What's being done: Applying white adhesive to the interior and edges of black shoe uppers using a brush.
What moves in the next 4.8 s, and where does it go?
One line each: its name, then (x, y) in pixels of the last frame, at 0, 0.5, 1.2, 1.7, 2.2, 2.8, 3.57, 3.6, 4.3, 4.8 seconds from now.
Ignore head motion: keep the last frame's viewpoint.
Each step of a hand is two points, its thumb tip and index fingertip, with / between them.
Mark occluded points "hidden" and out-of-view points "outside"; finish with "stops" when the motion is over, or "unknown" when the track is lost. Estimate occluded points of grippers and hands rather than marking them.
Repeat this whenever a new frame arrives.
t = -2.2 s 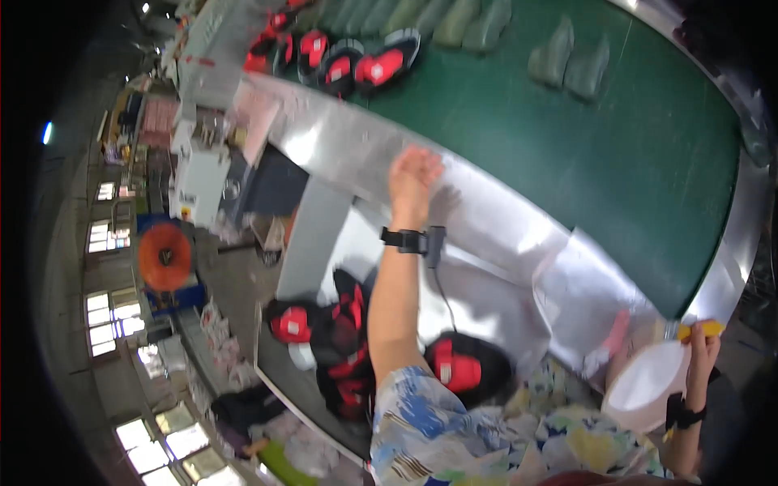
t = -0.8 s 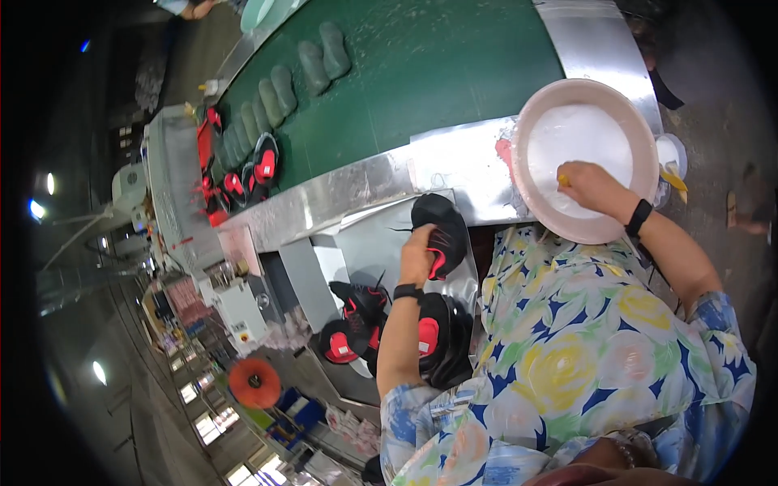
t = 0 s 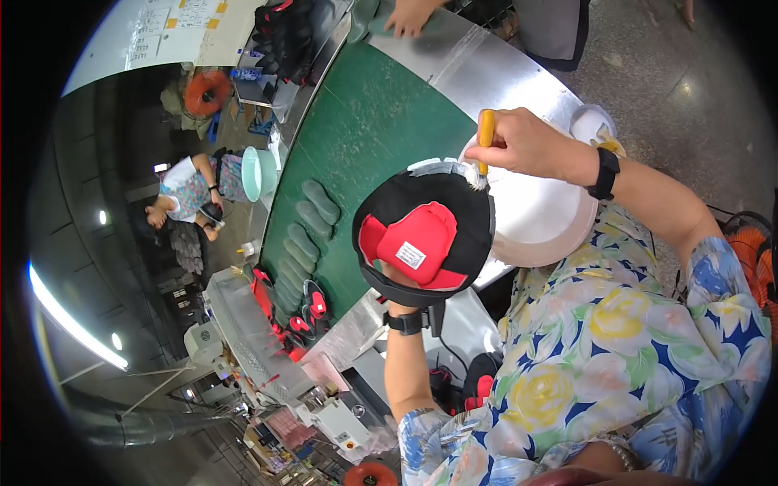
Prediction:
yellow-handled glue brush: (484, 146) (488, 192) (447, 238) (473, 192) (469, 186) (501, 172) (499, 170) (504, 169) (516, 208) (504, 158)
black shoe upper with red lining: (423, 233) (428, 222) (485, 285) (475, 268) (454, 259) (367, 283) (325, 298) stops
black shoe upper with red lining: hidden hidden hidden hidden hidden hidden (430, 369) (427, 367) (460, 297) (445, 274)
left hand: (406, 250)/(391, 236) (411, 243)/(387, 232) (428, 271)/(449, 253) (419, 273)/(442, 256) (419, 269)/(434, 250) (377, 293)/(372, 287) (438, 367)/(430, 370) (433, 365)/(425, 366) (475, 312)/(475, 290) (400, 275)/(395, 262)
right hand: (474, 160)/(493, 147) (476, 185)/(491, 194) (454, 258)/(449, 244) (475, 205)/(482, 192) (467, 199)/(481, 186) (496, 165)/(500, 163) (489, 162)/(492, 157) (496, 162)/(499, 157) (518, 220)/(519, 212) (506, 164)/(507, 156)

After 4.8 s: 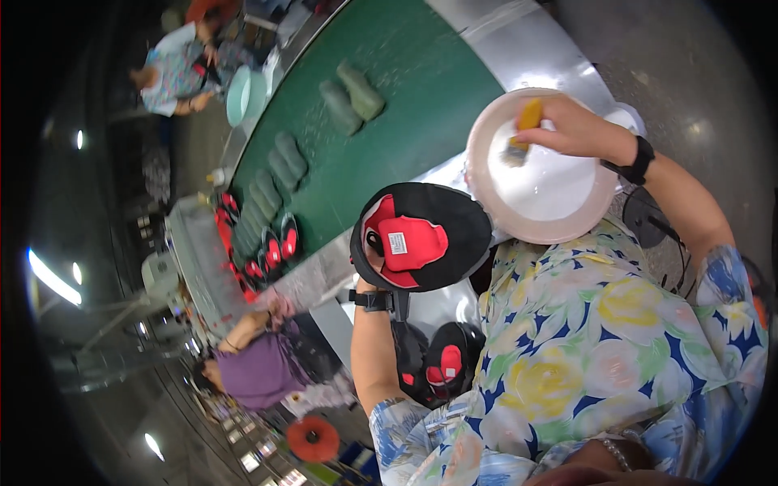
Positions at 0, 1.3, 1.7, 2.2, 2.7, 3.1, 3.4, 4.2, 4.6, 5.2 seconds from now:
yellow-handled glue brush: (524, 130) (526, 141) (469, 176) (502, 129) (538, 128) (519, 133) (505, 122) (546, 146) (585, 154) (565, 168)
black shoe upper with red lining: (421, 237) (436, 186) (492, 248) (471, 216) (373, 189) (339, 232) (298, 231) stops
black shoe upper with red lining: hidden hidden hidden hidden hidden hidden (416, 354) (430, 305) (432, 286) hidden
left hand: (372, 230)/(369, 215) (389, 195)/(394, 176) (494, 201)/(488, 179) (451, 214)/(449, 191) (358, 217)/(360, 199) (340, 237)/(338, 225) (337, 233)/(341, 226) (429, 319)/(408, 308) (448, 287)/(429, 273) unknown
right hand: (524, 137)/(527, 130) (510, 153)/(515, 148) (478, 198)/(474, 182) (501, 151)/(510, 137) (537, 122)/(539, 119) (523, 122)/(528, 121) (500, 112)/(510, 114) (541, 134)/(544, 133) (580, 151)/(585, 150) (565, 178)/(565, 169)

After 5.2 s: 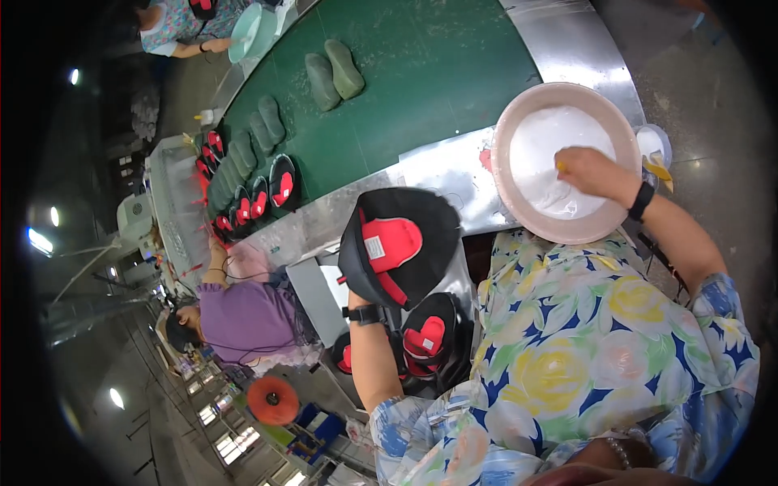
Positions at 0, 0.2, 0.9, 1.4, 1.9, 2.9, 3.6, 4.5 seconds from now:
yellow-handled glue brush: (562, 168) (568, 130) (578, 129) (548, 160) (556, 196) (555, 144) (544, 113) (595, 143)
black shoe upper with red lining: hidden hidden hidden hidden (494, 238) (503, 219) (496, 207) (307, 176)
right hand: (560, 177)/(562, 169) (566, 144)/(569, 134) (573, 123)/(576, 133) (544, 156)/(544, 160) (557, 219)/(562, 201) (549, 151)/(555, 142) (544, 133)/(555, 120) (595, 130)/(598, 132)

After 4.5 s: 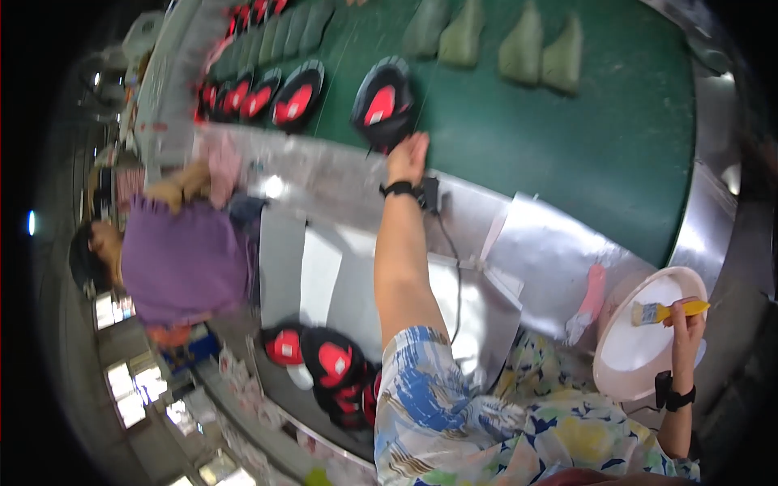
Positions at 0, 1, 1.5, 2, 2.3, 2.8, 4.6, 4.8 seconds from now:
yellow-handled glue brush: (669, 312) (645, 324) (650, 307) (617, 322) (672, 317) (709, 335) (696, 335) (710, 340)
black shoe upper with red lining: hidden (479, 292) (496, 282) (483, 257) (536, 279) (603, 273) (581, 315) (583, 318)
black shoe upper with red lining: hidden (425, 279) (403, 283) stops
left hand: (429, 142)/(428, 137) (472, 338)/(469, 326) (470, 316)/(502, 305) (476, 256)/(486, 231) (533, 245)/(544, 217) (607, 270)/(621, 237) (587, 295)/(600, 272) (576, 302)/(591, 279)
right hand: (677, 305)/(675, 307) (648, 323)/(647, 319) (648, 309)/(648, 309) (616, 326)/(621, 320) (663, 328)/(667, 321) (706, 341)/(705, 336) (688, 343)/(692, 335) (706, 350)/(710, 340)

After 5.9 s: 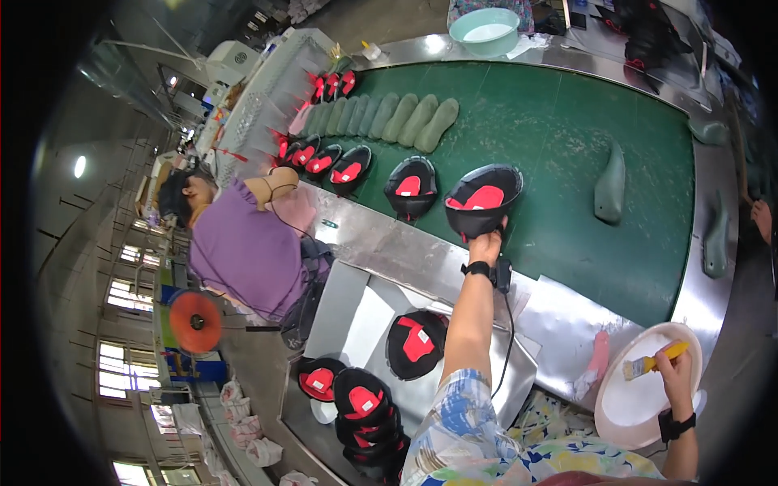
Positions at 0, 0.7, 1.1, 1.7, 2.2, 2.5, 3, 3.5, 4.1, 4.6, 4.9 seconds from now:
yellow-handled glue brush: (654, 361) (663, 320) (655, 303) (669, 316) (677, 328) (676, 343) (666, 391) (641, 378) (699, 378) (698, 378) (680, 387)
black shoe upper with red lining: (411, 187) (399, 174) (392, 172) (377, 174) stops
black shoe upper with red lining: (483, 200) (513, 226) (513, 226) (498, 217) (409, 179) stops
black shoe upper with red lining: (417, 344) (417, 344) (417, 344) (417, 344) (417, 344) (417, 344) (456, 357) (484, 367) (569, 367) (603, 335) (644, 350)
left hand: (495, 223)/(496, 215) (404, 191)/(405, 194) (403, 187)/(403, 189) (473, 228)/(464, 225) (375, 200)/(365, 201) (396, 330)/(398, 301) (441, 371)/(445, 360) (483, 372)/(489, 347) (551, 329)/(556, 308) (576, 354)/(589, 331) (639, 351)/(644, 316)
right hand: (659, 353)/(661, 353) (667, 310)/(672, 313) (660, 293)/(665, 296) (675, 308)/(679, 310) (679, 324)/(681, 326) (684, 333)/(683, 335) (667, 390)/(667, 389) (638, 380)/(640, 379) (694, 386)/(697, 378) (699, 376)/(697, 378) (687, 381)/(678, 382)

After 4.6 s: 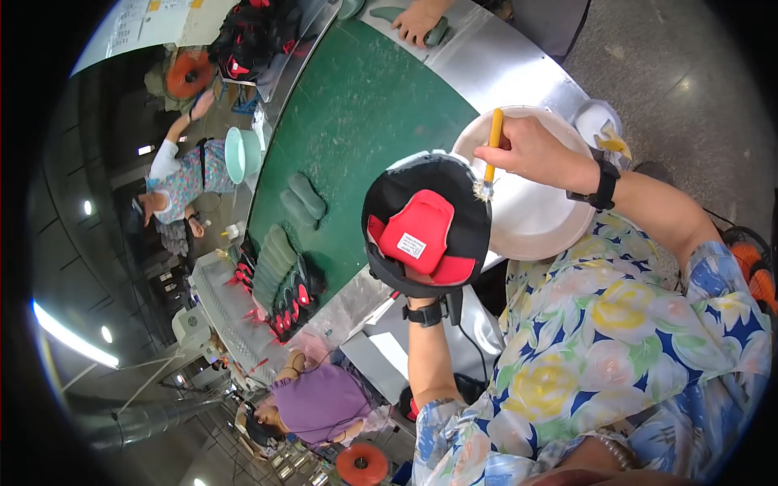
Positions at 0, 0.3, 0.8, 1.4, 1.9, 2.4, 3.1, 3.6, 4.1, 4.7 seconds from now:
yellow-handled glue brush: (491, 153) (486, 184) (478, 178) (461, 179) (453, 174) (500, 151) (512, 139) (527, 179) (548, 172) (516, 191)
black shoe upper with red lining: (427, 225) (420, 217) hidden hidden hidden (330, 273) (317, 269) (309, 266) stops
black shoe upper with red lining: hidden hidden hidden hidden hidden (428, 399) (415, 390) (406, 359) (463, 343) (379, 350)
black shoe upper with red lining: hidden hidden hidden hidden hidden hidden hidden (409, 330) (443, 329) (443, 329)
left hand: (427, 256)/(415, 238) (409, 230)/(382, 215) unknown
right hand: (481, 156)/(497, 149) (474, 178)/(484, 181) (481, 189)/(483, 177) (462, 195)/(464, 180) (451, 183)/(458, 171) (497, 145)/(500, 139) (504, 128)/(509, 129) (522, 173)/(526, 170) (542, 165)/(548, 164) (515, 203)/(518, 196)

